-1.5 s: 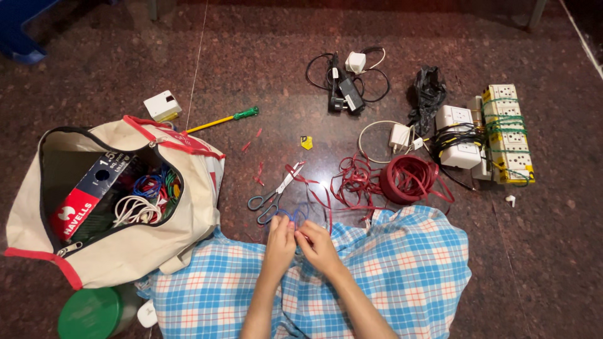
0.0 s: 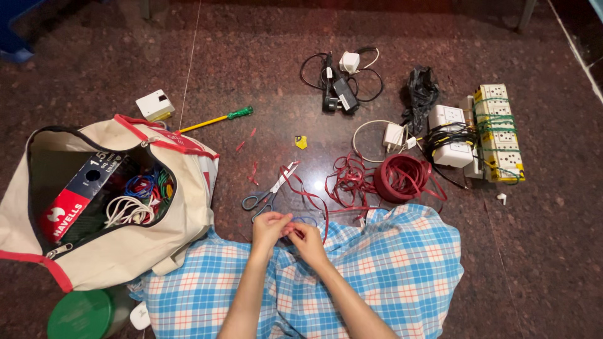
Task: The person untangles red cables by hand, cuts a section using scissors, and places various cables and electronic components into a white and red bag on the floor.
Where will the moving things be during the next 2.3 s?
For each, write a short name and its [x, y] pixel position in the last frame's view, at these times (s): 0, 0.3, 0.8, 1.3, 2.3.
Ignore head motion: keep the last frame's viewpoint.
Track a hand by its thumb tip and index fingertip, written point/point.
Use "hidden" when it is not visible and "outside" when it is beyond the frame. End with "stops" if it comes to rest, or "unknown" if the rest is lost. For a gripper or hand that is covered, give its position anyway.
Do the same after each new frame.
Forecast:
thin blue wire: [301, 223] [298, 220] [293, 223] [291, 225] [289, 218]
left hand: [289, 215]/[287, 218] [284, 216]/[287, 220] [284, 220]/[284, 222] [288, 221]/[288, 220] [255, 216]/[256, 216]
right hand: [288, 231]/[286, 229] [290, 225]/[291, 231] [290, 226]/[290, 229] [296, 223]/[292, 228] [302, 218]/[297, 223]

